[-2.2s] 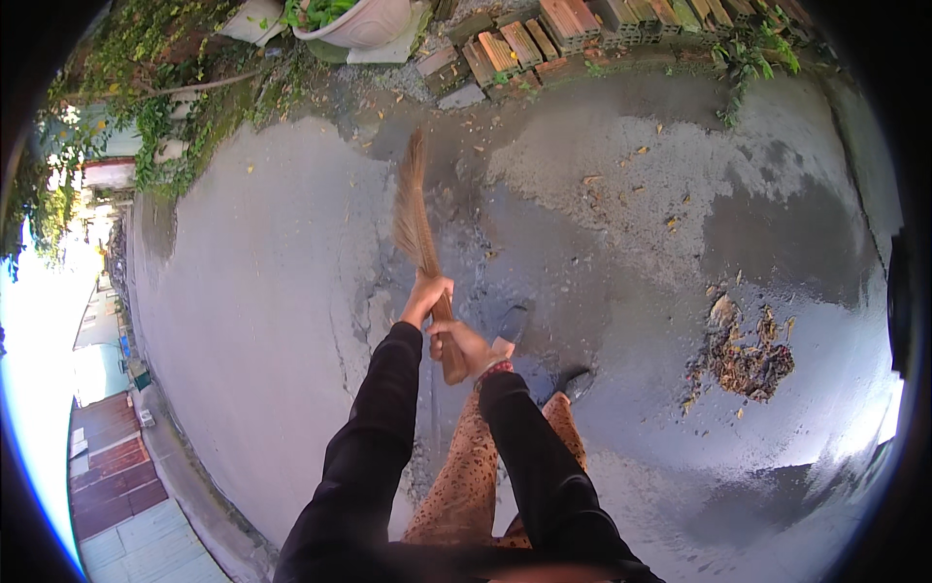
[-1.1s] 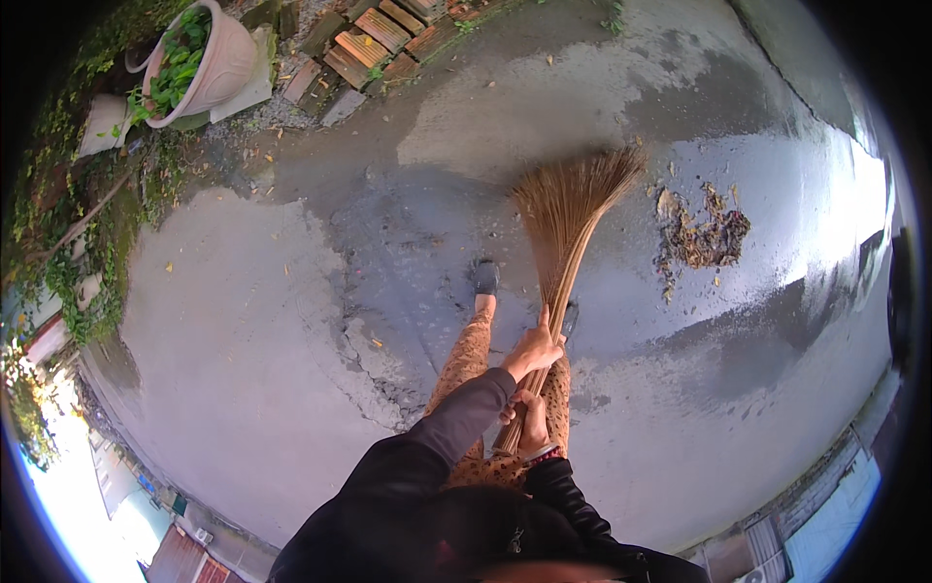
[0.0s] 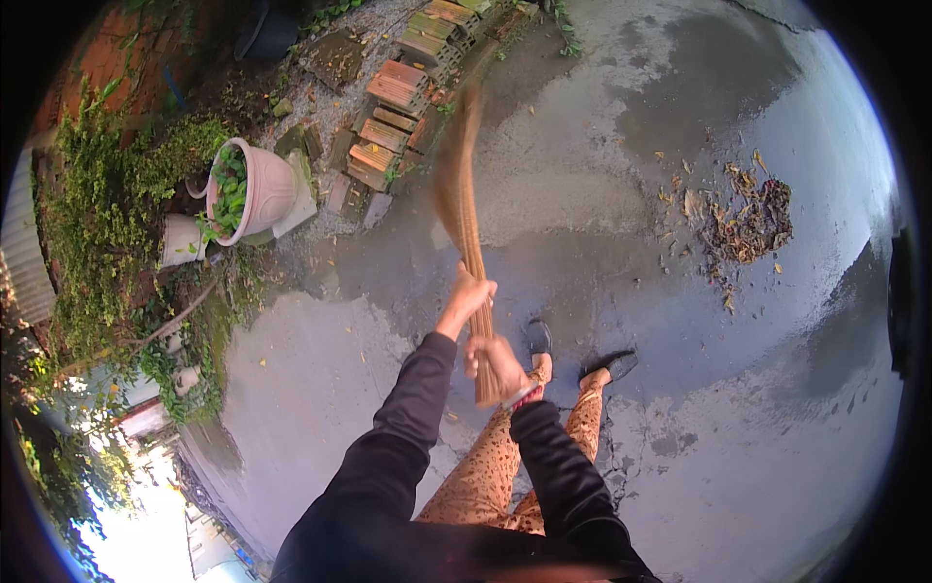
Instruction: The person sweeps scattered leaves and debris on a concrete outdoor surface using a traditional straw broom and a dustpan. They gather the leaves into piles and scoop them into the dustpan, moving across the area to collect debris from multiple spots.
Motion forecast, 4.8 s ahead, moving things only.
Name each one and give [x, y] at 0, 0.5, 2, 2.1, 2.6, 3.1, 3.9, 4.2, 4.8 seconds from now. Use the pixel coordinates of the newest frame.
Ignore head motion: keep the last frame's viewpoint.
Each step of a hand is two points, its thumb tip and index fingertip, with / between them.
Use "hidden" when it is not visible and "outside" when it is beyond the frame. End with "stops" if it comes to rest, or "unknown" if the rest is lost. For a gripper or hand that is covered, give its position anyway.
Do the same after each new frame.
straw broom: [466, 233] [637, 288] [765, 359] [767, 365] [776, 361] [695, 504] [700, 434] [744, 370] [748, 459]
left hand: [490, 288]/[466, 262] [600, 364]/[592, 312] [753, 416]/[744, 397] [752, 418]/[744, 399] [752, 417]/[749, 407] [642, 537]/[652, 502] [654, 429]/[660, 406] [691, 384]/[693, 367] [718, 463]/[719, 451]
right hand: [470, 345]/[471, 347] [539, 397]/[540, 386] [741, 463]/[739, 456] [729, 475]/[727, 463] [722, 468]/[720, 460] [622, 538]/[619, 531] [648, 404]/[640, 398] [686, 387]/[678, 377] [728, 442]/[725, 442]

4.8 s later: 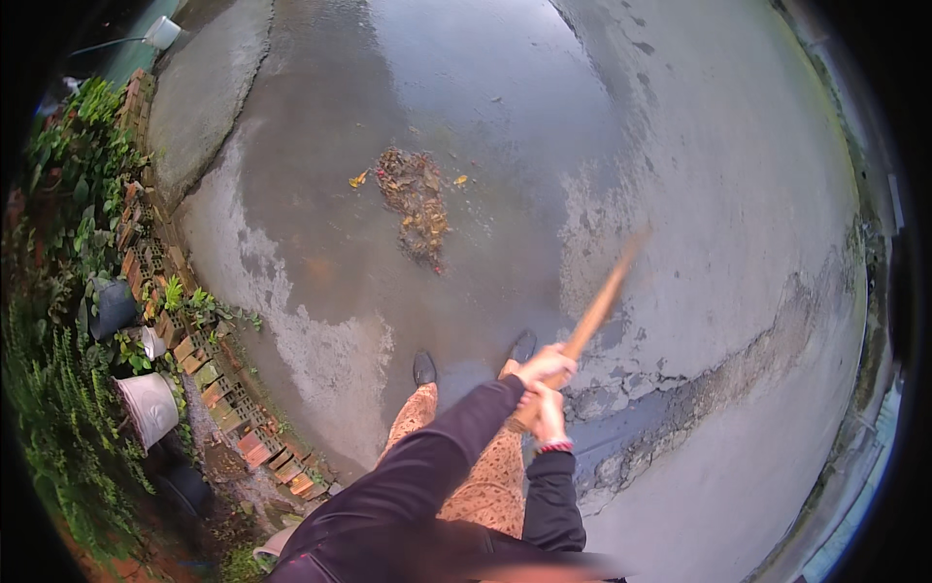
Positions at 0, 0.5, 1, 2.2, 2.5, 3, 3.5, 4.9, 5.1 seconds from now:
straw broom: [587, 328] [608, 228] [656, 113] outside outside outside outside hidden hidden
left hand: [573, 369]/[574, 351] [632, 319]/[603, 298] [429, 335]/[413, 325] [443, 62]/[429, 78] [460, 18]/[448, 29] [346, 13]/[336, 20] outside outside outside
right hand: [531, 382]/[530, 385] [643, 372]/[641, 362] [643, 152]/[643, 157] outside/[586, 0] outside outside outside unknown

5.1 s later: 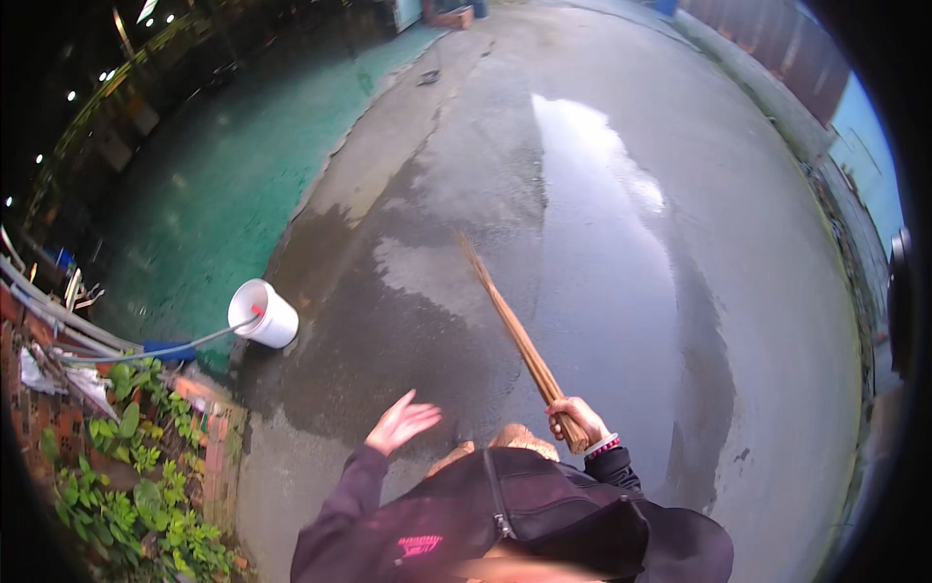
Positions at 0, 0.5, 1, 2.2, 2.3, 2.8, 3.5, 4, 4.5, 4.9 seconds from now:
straw broom: [524, 347] [379, 202] [326, 201] [383, 69] [386, 65] [395, 69] [405, 51] [452, 38] [488, 60] [497, 63]
long-handled dustpan: [428, 77] [428, 77] [428, 77] [428, 77] [428, 77] [428, 77] [428, 77] [419, 72] [407, 89] [395, 106]
left hand: [409, 399]/[429, 411] [403, 201]/[403, 205] [317, 202]/[317, 202] [379, 69]/[381, 70] [382, 65]/[383, 65] [386, 68]/[386, 68] [391, 54]/[391, 52] [442, 40]/[441, 41] [489, 61]/[488, 64] [501, 64]/[501, 68]
right hand: [552, 407]/[553, 409] [439, 167]/[435, 181] [521, 138]/[524, 138] [512, 82]/[514, 85] [514, 85]/[515, 89] [485, 28]/[489, 30] [430, 43]/[432, 39] [398, 40]/[398, 41] [371, 49]/[370, 53] [368, 61]/[368, 65]

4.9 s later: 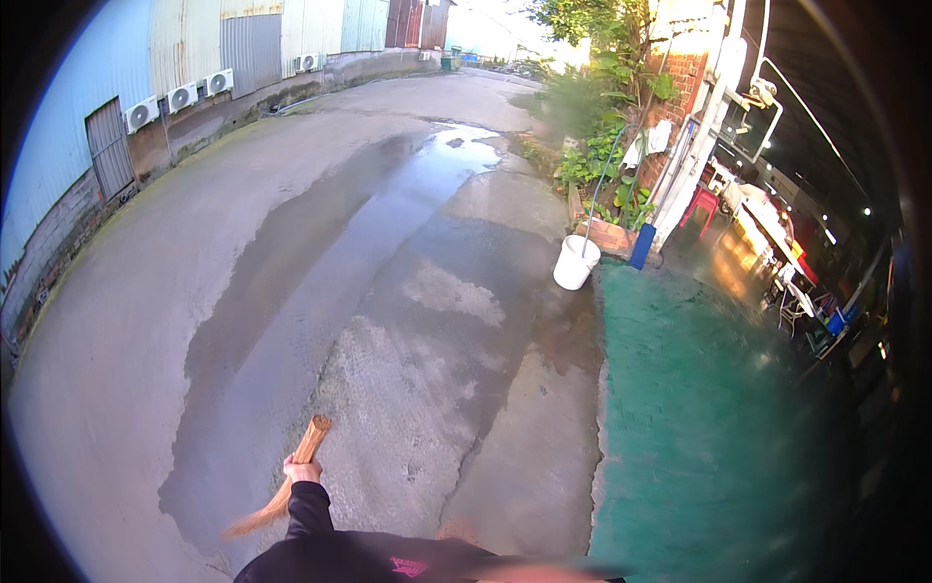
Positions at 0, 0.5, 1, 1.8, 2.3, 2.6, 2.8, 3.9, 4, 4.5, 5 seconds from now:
straw broom: [291, 481] [277, 406] [342, 282] [388, 206] [425, 162] [433, 151] [429, 156] [450, 131] [448, 133] [459, 121] [470, 121]
long-handled dustpan: [521, 540] [536, 444] [524, 322] [520, 266] [527, 228] [520, 212] [516, 203] [514, 165] [514, 161] [508, 140] [500, 132]
left hand: [288, 451]/[293, 444] [278, 400]/[279, 402] [344, 281]/[342, 288] [386, 204]/[385, 205] [423, 155]/[425, 154] [431, 148]/[433, 150] [426, 154]/[427, 155] [447, 130]/[447, 129] [445, 132]/[444, 131] [459, 121]/[459, 121] [472, 122]/[473, 122]
right hand: [609, 540]/[606, 542] [591, 438]/[588, 440] [572, 306]/[571, 310] [551, 227]/[548, 232] [544, 194]/[543, 196] [537, 177]/[537, 177] [534, 173]/[533, 173] [526, 141]/[526, 141] [525, 138]/[526, 139] [519, 121]/[520, 120] [515, 111]/[515, 110]

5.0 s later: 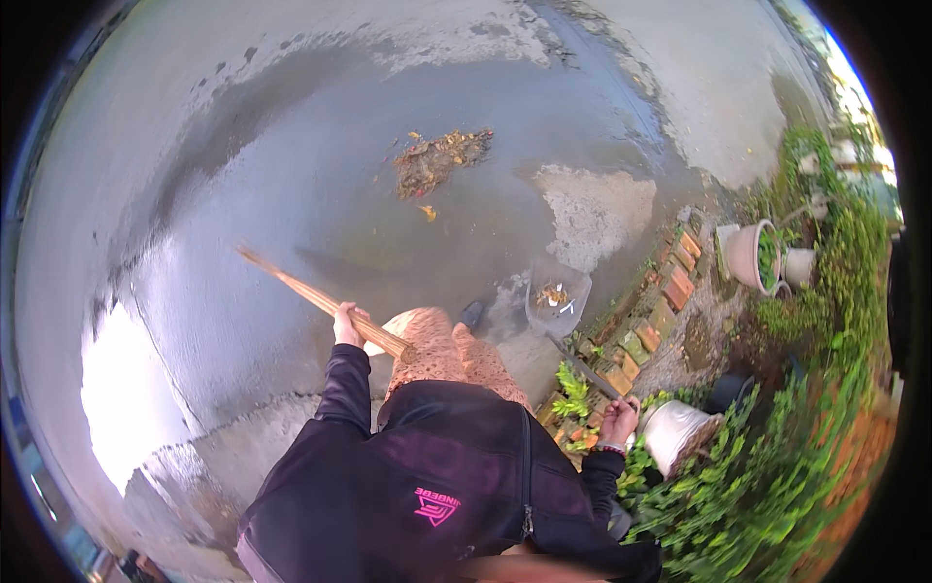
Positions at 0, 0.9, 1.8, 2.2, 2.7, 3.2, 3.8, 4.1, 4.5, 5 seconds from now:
straw broom: [328, 303] [476, 192] [481, 189] [547, 158] [540, 132] [459, 142] [530, 141] [524, 146] [510, 163] [500, 209]
long-handled dustpan: [556, 299] [556, 133] [525, 99] [561, 77] [570, 78] [554, 79] [572, 75] [571, 79] [574, 83] [579, 86]
pile of leaves and debris: [435, 160] [435, 160] [435, 160] [557, 75] [573, 78] [555, 79] [572, 75] [575, 81] [577, 83] [582, 86]
left hand: [350, 301]/[349, 307] [502, 203]/[497, 204] [514, 197]/[485, 204] [581, 190]/[561, 183] [575, 189]/[554, 177] [482, 149]/[465, 157] [553, 175]/[531, 160] [549, 171]/[528, 164] [548, 205]/[526, 195] [536, 233]/[522, 231]
right hand: [621, 399]/[629, 399] [661, 157]/[667, 152] [603, 73]/[605, 69] [603, 81]/[600, 79] [600, 79]/[597, 78] [606, 74]/[604, 73] [600, 78]/[595, 76] [595, 79]/[592, 79] [584, 75]/[586, 78] [599, 81]/[598, 85]

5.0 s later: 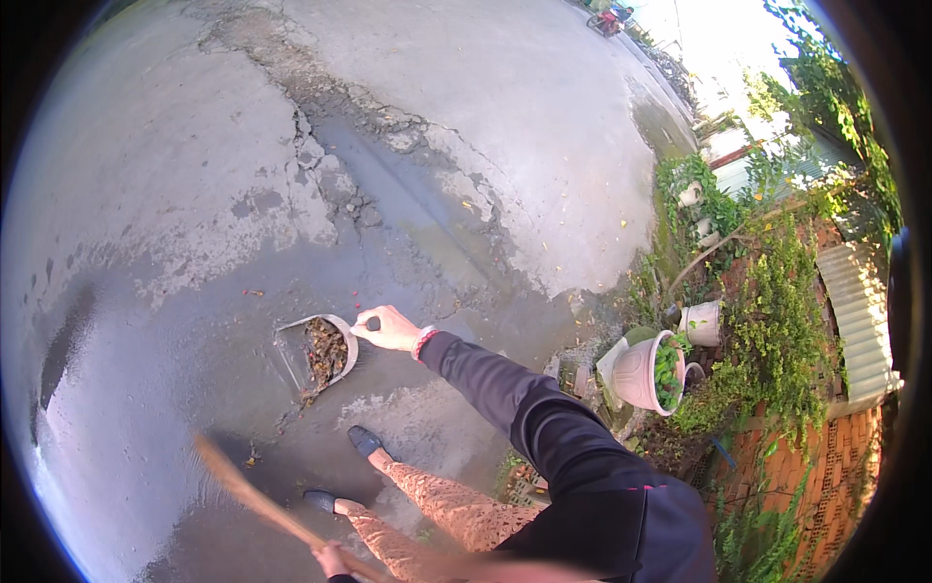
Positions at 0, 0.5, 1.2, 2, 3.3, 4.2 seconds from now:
straw broom: [284, 520] [325, 451] [331, 469] [313, 477] [342, 445] [380, 487]
long-handled dustpan: [319, 354] [333, 354] [332, 359] [353, 353] [365, 357] [380, 369]
pile of leaves and debris: [325, 351] [331, 351] [333, 351] [359, 352] [361, 354] [396, 367]
left hand: [333, 543]/[320, 537] [379, 541]/[359, 521] [376, 538]/[352, 514] [337, 514]/[300, 491] [364, 477]/[326, 453] [409, 520]/[369, 507]
right hand: [354, 330]/[359, 328] [358, 330]/[366, 331] [366, 327]/[373, 330] [434, 334]/[454, 345] [420, 332]/[440, 342] [467, 330]/[484, 339]

